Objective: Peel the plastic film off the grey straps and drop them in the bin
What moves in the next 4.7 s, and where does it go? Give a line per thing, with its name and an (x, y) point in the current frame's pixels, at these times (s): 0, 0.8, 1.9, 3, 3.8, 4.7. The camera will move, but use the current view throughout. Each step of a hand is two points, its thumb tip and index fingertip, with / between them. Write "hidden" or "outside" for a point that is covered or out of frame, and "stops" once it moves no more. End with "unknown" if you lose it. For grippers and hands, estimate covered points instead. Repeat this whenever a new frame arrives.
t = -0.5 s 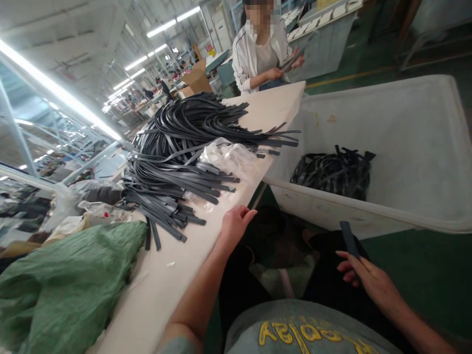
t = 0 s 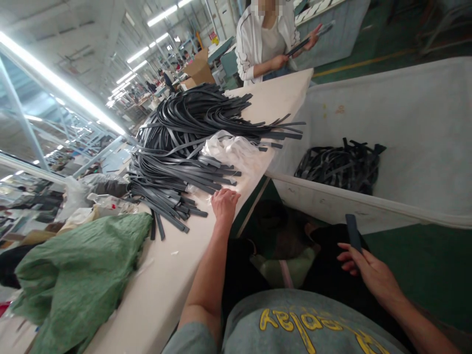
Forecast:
grey strap: (356, 242) (274, 235) (271, 241) (287, 244) (319, 271) (341, 275)
clear plastic film sleeve: hidden (226, 219) (246, 230) (298, 275) (286, 233) (277, 235)
left hand: (238, 194)/(236, 195) (233, 243)/(235, 245) (272, 261)/(283, 267) (309, 309)/(312, 310) (288, 230)/(293, 233) (297, 240)/(302, 240)
right hand: (347, 246)/(340, 246) (266, 240)/(264, 246) (259, 253)/(260, 256) (278, 249)/(288, 258) (306, 275)/(319, 302) (346, 274)/(330, 242)

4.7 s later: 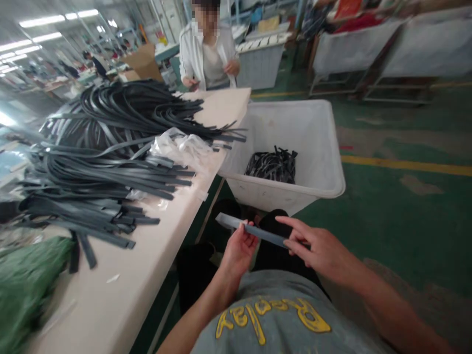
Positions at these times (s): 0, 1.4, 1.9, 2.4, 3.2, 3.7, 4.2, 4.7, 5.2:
grey strap: (277, 240) (272, 230) (285, 251) (309, 278) (286, 277) (280, 256) (281, 280) (285, 275) (276, 233)
clear plastic film sleeve: (231, 222) (248, 219) (259, 238) (269, 256) (274, 266) (261, 246) (265, 269) (276, 283) (272, 244)
left hand: (246, 223)/(250, 222) (238, 216)/(244, 214) (246, 225)/(253, 223) (245, 232)/(256, 232) (250, 232)/(258, 238) (248, 226)/(262, 229) (249, 211)/(251, 207) (279, 241)/(284, 239) (272, 245)/(277, 249)

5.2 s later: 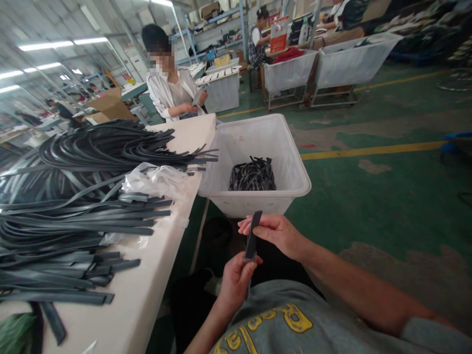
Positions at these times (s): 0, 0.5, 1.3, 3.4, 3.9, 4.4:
grey strap: (251, 246) (234, 162) hidden hidden hidden hidden
clear plastic film sleeve: (250, 259) (232, 175) hidden hidden hidden hidden
clear plastic film sleeve: hidden hidden (181, 231) hidden hidden (179, 268)
grey strap: hidden hidden hidden (56, 204) (65, 198) (94, 255)
left hand: (253, 259)/(260, 262) (220, 257)/(221, 251) (183, 242)/(192, 235) unknown
right hand: (250, 231)/(243, 235) (235, 150)/(233, 143) (187, 238)/(193, 245) (81, 194)/(75, 188) (81, 196)/(85, 189) (126, 236)/(139, 230)

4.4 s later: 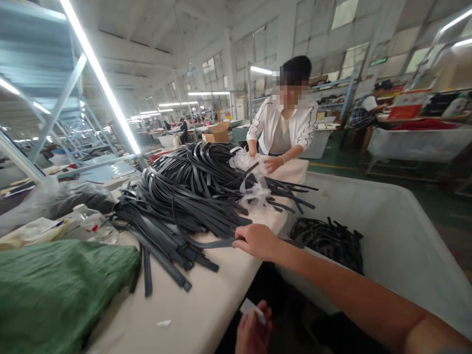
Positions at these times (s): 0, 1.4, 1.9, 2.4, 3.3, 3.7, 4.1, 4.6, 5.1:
clear plastic film sleeve: (252, 311) hidden hidden (294, 295) (288, 284) (296, 278) (294, 275) (299, 271) (350, 333)
grey strap: (206, 244) (263, 257) (398, 316) outside (325, 322) (331, 316) (332, 315) (344, 319) outside
right hand: (234, 244)/(240, 244) (290, 262)/(276, 279) (406, 216)/(395, 214) outside unknown

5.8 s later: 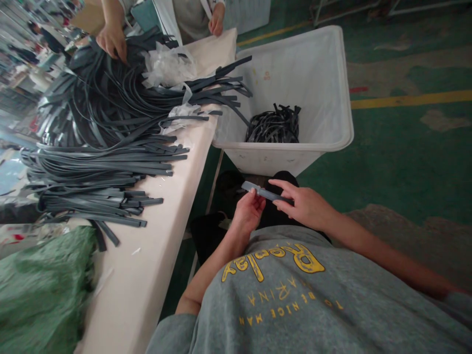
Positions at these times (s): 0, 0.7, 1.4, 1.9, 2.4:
clear plastic film sleeve: (258, 190) (274, 207) (268, 203) (280, 193) (269, 223)
grey strap: (279, 199) (300, 222) (286, 217) (284, 192) (292, 238)
left hand: (254, 189)/(257, 190) (248, 187)/(252, 188) (254, 191)/(259, 192) (255, 190)/(275, 198) (244, 176)/(246, 172)
right hand: (277, 201)/(268, 182) (311, 248)/(286, 218) (283, 217)/(273, 220) (275, 193)/(268, 195) (331, 174)/(318, 187)

